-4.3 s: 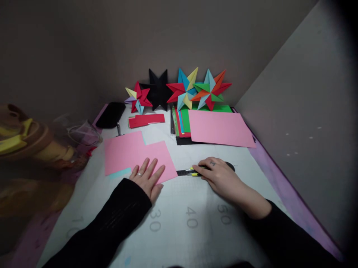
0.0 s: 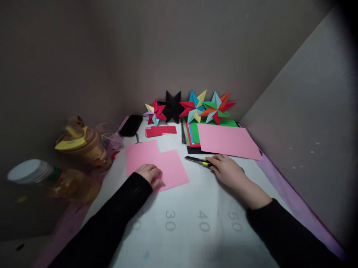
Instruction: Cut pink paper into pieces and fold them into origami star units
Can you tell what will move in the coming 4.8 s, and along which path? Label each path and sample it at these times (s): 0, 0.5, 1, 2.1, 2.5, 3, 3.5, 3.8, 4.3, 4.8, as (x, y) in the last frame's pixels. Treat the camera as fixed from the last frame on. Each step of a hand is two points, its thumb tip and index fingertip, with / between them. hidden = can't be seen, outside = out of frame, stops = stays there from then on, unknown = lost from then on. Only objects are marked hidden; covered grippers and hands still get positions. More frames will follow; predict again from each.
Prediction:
black and yellow utility knife: (209, 164) (220, 165) stops
narrow pink paper strip: hidden (175, 181) (163, 131) (159, 131) stops
left hand: (162, 182)/(161, 172) (164, 183)/(160, 183) (150, 170)/(148, 174) (151, 168)/(150, 169) (151, 169)/(149, 172) (152, 172)/(149, 175) (150, 174)/(150, 177) (151, 172)/(151, 170) (154, 173)/(149, 177) (154, 173)/(150, 177)
right hand: (211, 167)/(204, 160) (189, 178)/(188, 160) (173, 128)/(176, 129) (182, 167)/(181, 165) (182, 165)/(183, 170) (183, 165)/(181, 167) (183, 167)/(178, 166) (183, 165)/(179, 156) (185, 163)/(186, 147) (186, 163)/(184, 150)

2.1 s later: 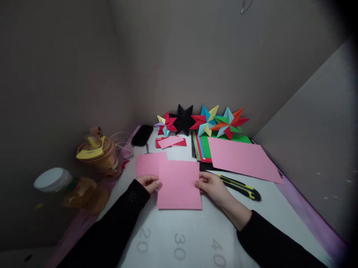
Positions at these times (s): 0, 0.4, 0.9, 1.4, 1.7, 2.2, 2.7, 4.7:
pink paper square: (180, 185) (180, 184) (181, 187) (182, 189) (181, 186) (179, 185) (179, 186) (156, 167)
left hand: (161, 181)/(160, 182) (162, 183)/(159, 186) (163, 187)/(159, 189) (162, 189)/(161, 191) (162, 186)/(161, 183) (164, 187)/(159, 190) (165, 187)/(159, 190) (140, 169)/(133, 160)
right hand: (194, 183)/(193, 181) (194, 182)/(195, 187) (195, 182)/(193, 183) (196, 184)/(190, 181) (196, 181)/(190, 171) (198, 179)/(199, 162) (199, 179)/(197, 164) (166, 161)/(170, 154)

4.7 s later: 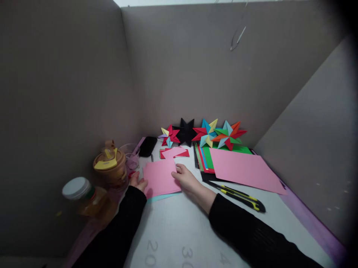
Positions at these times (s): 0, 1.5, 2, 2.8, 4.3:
pink paper square: (161, 177) (172, 182) (172, 182) hidden (176, 174)
stack of pink and blue paper squares: (160, 195) (172, 179) (172, 180) (176, 185) (176, 174)
left hand: (146, 179)/(139, 171) (160, 181)/(160, 174) (159, 180)/(161, 176) (162, 189)/(164, 180) (164, 186)/(160, 184)
right hand: (172, 171)/(175, 164) (185, 178)/(183, 172) (185, 177)/(184, 173) (193, 180)/(190, 179) (188, 175)/(187, 171)

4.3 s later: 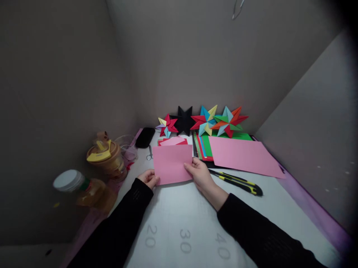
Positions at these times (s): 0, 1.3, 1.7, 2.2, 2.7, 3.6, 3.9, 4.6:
pink paper square: (173, 164) (163, 170) (158, 159) (155, 165) (155, 163) (153, 162) (151, 161) (151, 161)
stack of pink and blue paper squares: (173, 164) (163, 170) (158, 159) (155, 165) (155, 163) (153, 162) (151, 161) (151, 161)
left hand: (161, 175)/(158, 174) (156, 172)/(150, 171) (157, 180)/(161, 176) (164, 188)/(167, 181) (163, 184)/(164, 178) (161, 182)/(160, 177) stops
right hand: (185, 164)/(184, 160) (177, 173)/(180, 173) (173, 166)/(176, 166) (170, 170)/(171, 169) (218, 163)/(213, 160) (233, 167)/(229, 160) (234, 168)/(229, 158) (231, 167)/(227, 157)

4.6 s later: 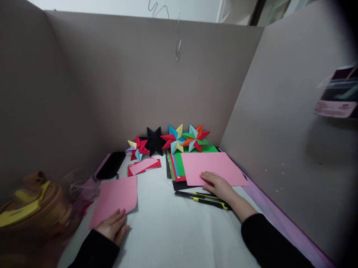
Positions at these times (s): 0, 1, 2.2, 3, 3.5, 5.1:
large pink paper sheet: (212, 168) (212, 168) (147, 230) (143, 234) (137, 251) (155, 237)
left hand: (127, 225)/(127, 216) (127, 225)/(127, 217) (124, 225)/(128, 220) (121, 220)/(106, 199) (145, 262)/(136, 220) (120, 220)/(115, 198)
right hand: (204, 186)/(199, 175) (203, 185)/(199, 177) (180, 224)/(171, 225) (177, 250)/(163, 200) outside/(148, 244) (175, 215)/(172, 206)

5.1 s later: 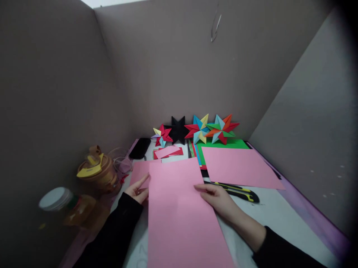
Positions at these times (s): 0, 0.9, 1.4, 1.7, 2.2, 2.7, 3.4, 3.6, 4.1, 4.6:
large pink paper sheet: (180, 208) (173, 196) (184, 182) (184, 184) (185, 181) (184, 197) (186, 196) (186, 196) (183, 198) (183, 199)
left hand: (153, 189)/(146, 173) (153, 195)/(155, 187) (149, 186)/(155, 178) (161, 198)/(156, 203) (161, 198)/(157, 202) (162, 195)/(158, 197) (158, 193)/(157, 182) (158, 193)/(157, 183) stops
right hand: (198, 194)/(195, 187) (203, 204)/(194, 202) (207, 185)/(203, 183) (208, 186)/(208, 190) (209, 183)/(203, 180) (209, 186)/(203, 182) (207, 188)/(204, 184) (206, 187)/(204, 184) (212, 183)/(215, 190) (212, 182)/(216, 180)

